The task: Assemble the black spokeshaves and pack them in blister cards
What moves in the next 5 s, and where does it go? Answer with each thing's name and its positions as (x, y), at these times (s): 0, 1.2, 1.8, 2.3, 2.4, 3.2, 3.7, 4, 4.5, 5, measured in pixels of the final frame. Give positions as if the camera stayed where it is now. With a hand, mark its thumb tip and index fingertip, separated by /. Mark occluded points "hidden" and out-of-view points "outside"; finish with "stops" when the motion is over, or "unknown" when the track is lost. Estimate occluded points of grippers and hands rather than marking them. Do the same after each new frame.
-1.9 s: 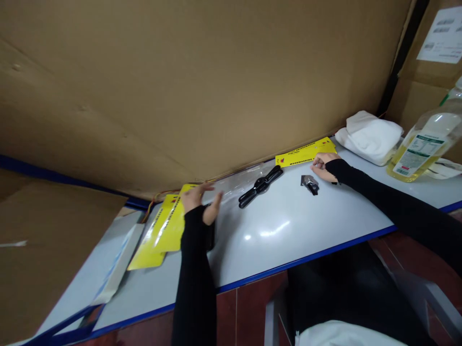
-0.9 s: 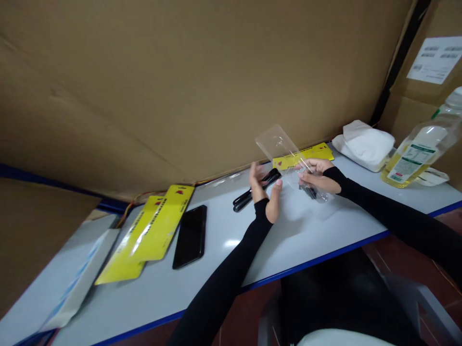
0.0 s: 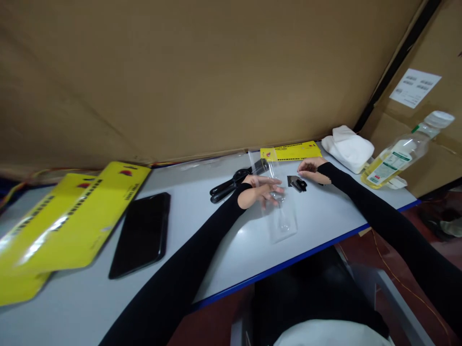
clear plastic blister shell: (274, 195) (280, 214) stops
black spokeshave: (237, 184) (237, 184) (244, 184) (242, 181) (242, 181) (250, 172) (265, 176) (265, 177) (271, 184) (269, 182)
small metal blade: (292, 181) (292, 181) (292, 181) (292, 181) (292, 181) (299, 179) (298, 166) (274, 169) (279, 180) (276, 177)
left hand: (274, 188)/(280, 185) (272, 183)/(269, 195) (250, 184)/(246, 175) (250, 184)/(245, 178) (250, 183)/(246, 180) (251, 160)/(245, 165) (265, 168)/(250, 174) (267, 172)/(258, 173) (276, 177)/(264, 179) (275, 175)/(260, 176)
right hand: (299, 174)/(299, 175) (302, 175)/(299, 174) (300, 188)/(302, 183) (298, 190)/(298, 180) (300, 189)/(298, 180) (295, 186)/(297, 177) (293, 160)/(295, 159) (272, 167)/(275, 165) (273, 176)/(275, 175) (274, 181)/(270, 176)

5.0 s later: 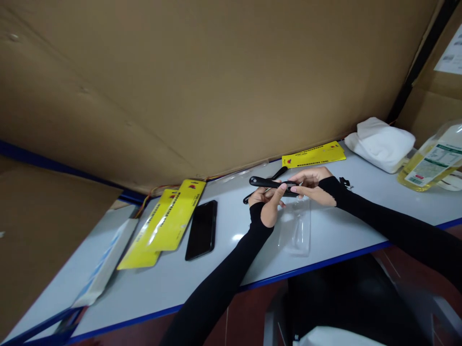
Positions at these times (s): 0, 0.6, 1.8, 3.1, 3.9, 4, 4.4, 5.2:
black cap plate: (323, 188) (323, 188) (333, 183) (298, 194) (297, 194) (295, 193) (291, 192) (295, 195)
small silver screw: hidden hidden hidden hidden hidden (306, 186) (302, 187) (295, 190)
left hand: (288, 184)/(278, 183) (291, 185)/(284, 184) (276, 181)/(269, 184) (294, 190)/(288, 191) (293, 188)/(286, 189) (290, 186)/(284, 188) (287, 184)/(281, 186) (295, 188)/(289, 190)

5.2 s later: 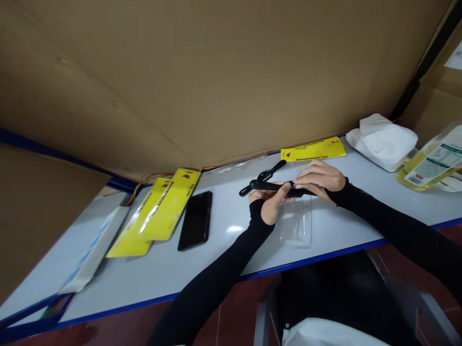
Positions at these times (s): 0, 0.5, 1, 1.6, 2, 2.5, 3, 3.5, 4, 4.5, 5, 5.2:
right hand: (297, 186)/(293, 185) (293, 184)/(289, 186) (288, 188)/(302, 189) (294, 182)/(303, 193) (295, 185)/(300, 192) (295, 188)/(289, 183) (295, 188)/(292, 189) (289, 191)/(295, 187) (292, 187)/(297, 193) (297, 183)/(301, 192) (299, 183)/(306, 197) (300, 182)/(309, 197)

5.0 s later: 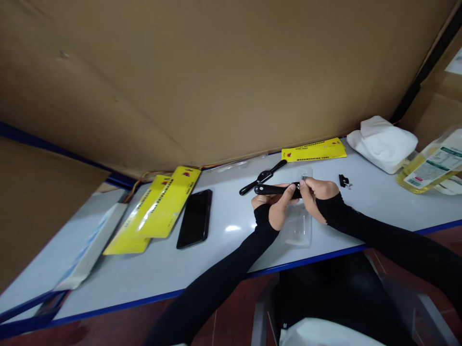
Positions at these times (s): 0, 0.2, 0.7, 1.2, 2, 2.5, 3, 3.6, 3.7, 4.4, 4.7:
black cap plate: (297, 190) (298, 191) (297, 192) (296, 191) (293, 187) stops
left hand: (299, 184)/(292, 186) (299, 184)/(292, 186) (295, 182)/(290, 185) (296, 183)/(292, 187) (291, 180)/(287, 183) stops
right hand: (301, 183)/(307, 197) (301, 181)/(310, 197) (306, 189)/(293, 182) (299, 195)/(301, 190) (303, 195)/(299, 191) (299, 199)/(288, 189) (302, 196)/(298, 191) (300, 197)/(306, 200) (299, 197)/(300, 190) (300, 196)/(297, 188) (301, 196)/(305, 194)

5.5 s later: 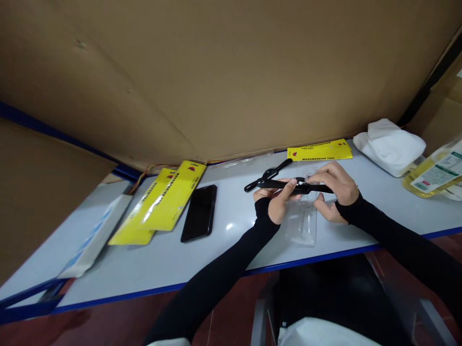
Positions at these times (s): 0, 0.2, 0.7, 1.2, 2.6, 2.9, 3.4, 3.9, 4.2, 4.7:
clear plastic blister shell: (304, 211) (304, 211) (304, 211) (304, 211) (307, 211) (306, 194) stops
black spokeshave: (297, 186) (298, 186) (296, 186) (298, 188) (323, 170) (313, 186) (306, 184) (302, 187) (301, 186) (304, 192)
left hand: (300, 178)/(294, 181) (301, 178)/(294, 181) (297, 177)/(293, 180) (303, 183)/(295, 182) (305, 195)/(297, 189) (310, 192)/(292, 189) (310, 194)/(294, 179) (305, 185)/(296, 178) (303, 183)/(295, 180) (305, 188)/(296, 182)
right hand: (321, 195)/(309, 186) (317, 197)/(308, 194) (308, 194)/(297, 188) (306, 189)/(300, 182) (319, 161)/(328, 164) (308, 178)/(320, 181) (308, 185)/(313, 186) (305, 184)/(308, 181) (305, 187)/(304, 184) (310, 201)/(307, 192)

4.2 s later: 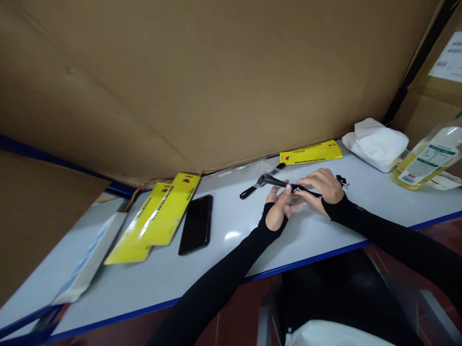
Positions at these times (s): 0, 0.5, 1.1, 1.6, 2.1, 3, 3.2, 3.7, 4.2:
clear plastic blister shell: (293, 193) (296, 195) (294, 199) (287, 204) (293, 208) (299, 220) (299, 221) (300, 220) (300, 215)
black spokeshave: (293, 188) (297, 194) (295, 196) (286, 201) (293, 205) (300, 218) stops
yellow backing card: (310, 152) (310, 152) (310, 152) (307, 156) (331, 123) (334, 130) (325, 135) (328, 133) (319, 143)
left hand: (293, 185)/(287, 183) (297, 190)/(289, 185) (296, 188)/(286, 185) (289, 189)/(285, 185) (298, 194)/(291, 187) (312, 210)/(303, 198) stops
right hand: (297, 189)/(296, 186) (303, 203)/(301, 194) (306, 181)/(310, 182) (315, 163)/(319, 150) (326, 138)/(331, 135) (321, 136)/(320, 143) (318, 141)/(316, 146) (321, 138)/(319, 145) (312, 148)/(312, 152)

